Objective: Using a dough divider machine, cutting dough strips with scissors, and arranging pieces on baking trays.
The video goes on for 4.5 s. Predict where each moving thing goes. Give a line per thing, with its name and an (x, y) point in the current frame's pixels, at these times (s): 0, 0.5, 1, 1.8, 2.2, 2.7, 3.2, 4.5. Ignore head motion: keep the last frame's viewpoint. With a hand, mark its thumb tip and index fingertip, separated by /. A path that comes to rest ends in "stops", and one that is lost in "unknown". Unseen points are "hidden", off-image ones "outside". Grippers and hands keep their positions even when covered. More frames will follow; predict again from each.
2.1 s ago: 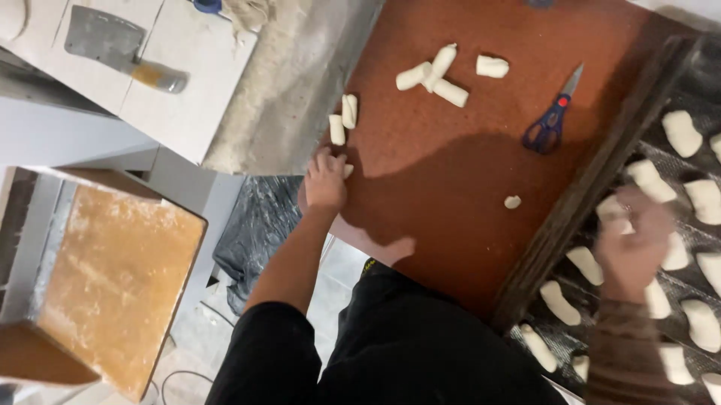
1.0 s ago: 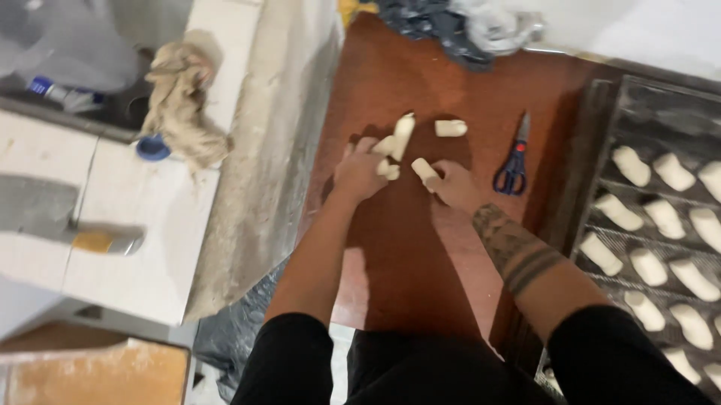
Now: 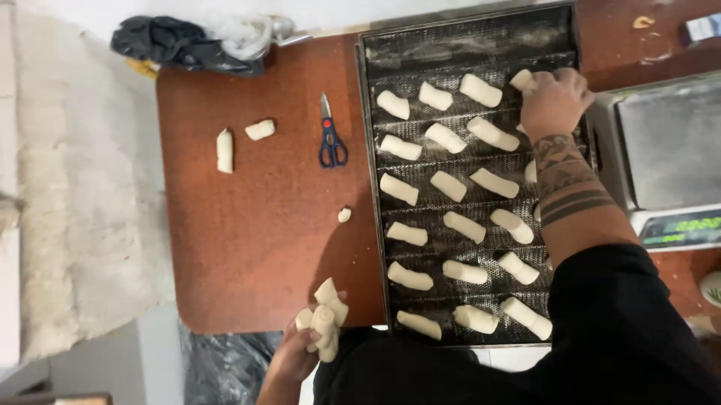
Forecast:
short dough piece: (330, 299) (368, 274) (380, 79) (384, 58) stops
short dough piece: (323, 321) (359, 297) (314, 292) (319, 242) (397, 147) (424, 50) (434, 58) (434, 58)
short dough piece: hidden hidden hidden hidden (342, 283) (312, 322) (343, 282) (479, 50)
short dough piece: (308, 324) (345, 289) (315, 298) (328, 254) (324, 278) (295, 319) (343, 302) (354, 298)
left hand: (321, 331)/(338, 296) (351, 311)/(362, 289) (308, 306)/(321, 286) (303, 241)/(326, 239) (311, 260)/(334, 258) (287, 302)/(302, 302) (339, 270)/(357, 268) (353, 287)/(348, 279)
right hand: (534, 87)/(540, 80) (367, 285)/(346, 271) (376, 88)/(389, 75) (318, 240)/(307, 224) (384, 147)/(398, 130) (444, 57)/(437, 56) (361, 273)/(328, 237) (412, 174)/(396, 153)

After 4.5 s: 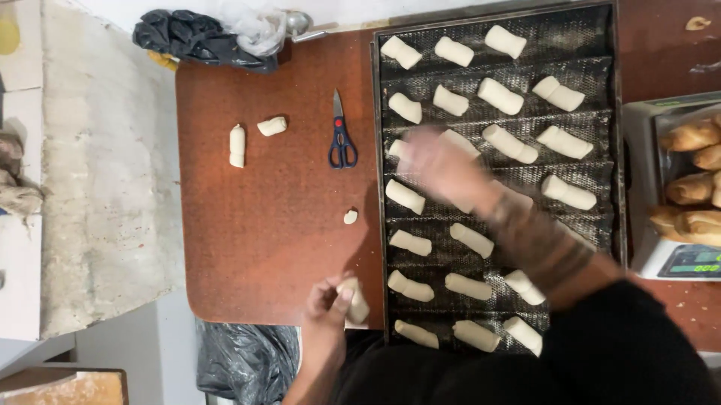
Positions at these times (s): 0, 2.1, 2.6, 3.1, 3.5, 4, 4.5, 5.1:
black perforated baking tray: (498, 180) (498, 180) (498, 180) (484, 210) (491, 210) (496, 216) stops
short dough piece: (354, 299) (560, 46) stops
right hand: (420, 178)/(405, 155) outside/(494, 403) (530, 378)/(530, 364) (593, 339)/(597, 318) (599, 346)/(606, 328) (639, 322)/(618, 319) (635, 330)/(615, 336) (612, 331)/(609, 306)

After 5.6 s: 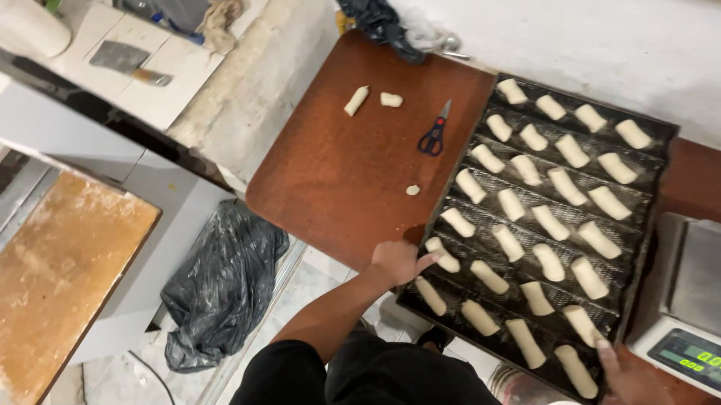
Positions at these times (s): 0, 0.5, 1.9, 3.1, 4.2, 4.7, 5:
black perforated baking tray: (543, 231) (497, 252) stops
left hand: (441, 256)/(411, 265) (293, 332)/(282, 346) outside outside outside outside outside
right hand: (602, 340)/(605, 339) (388, 226)/(398, 211) (192, 347)/(194, 345) outside outside outside unknown

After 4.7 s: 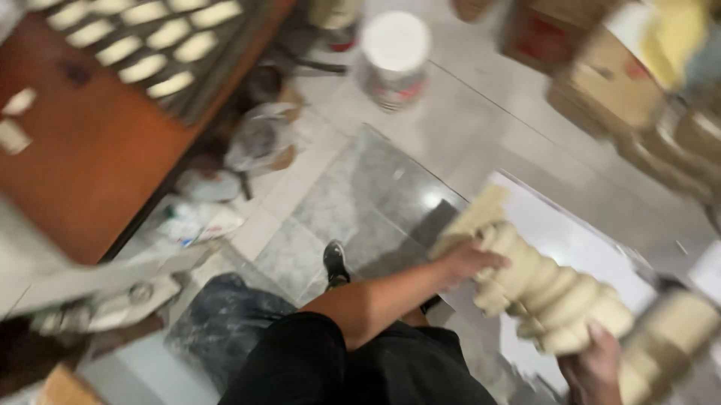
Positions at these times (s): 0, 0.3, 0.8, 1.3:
bundle of long dough strips: (546, 287) (409, 235) (199, 200) outside
left hand: (509, 261)/(502, 249) (373, 235)/(384, 226) (171, 213)/(178, 211) (6, 187)/(22, 188)

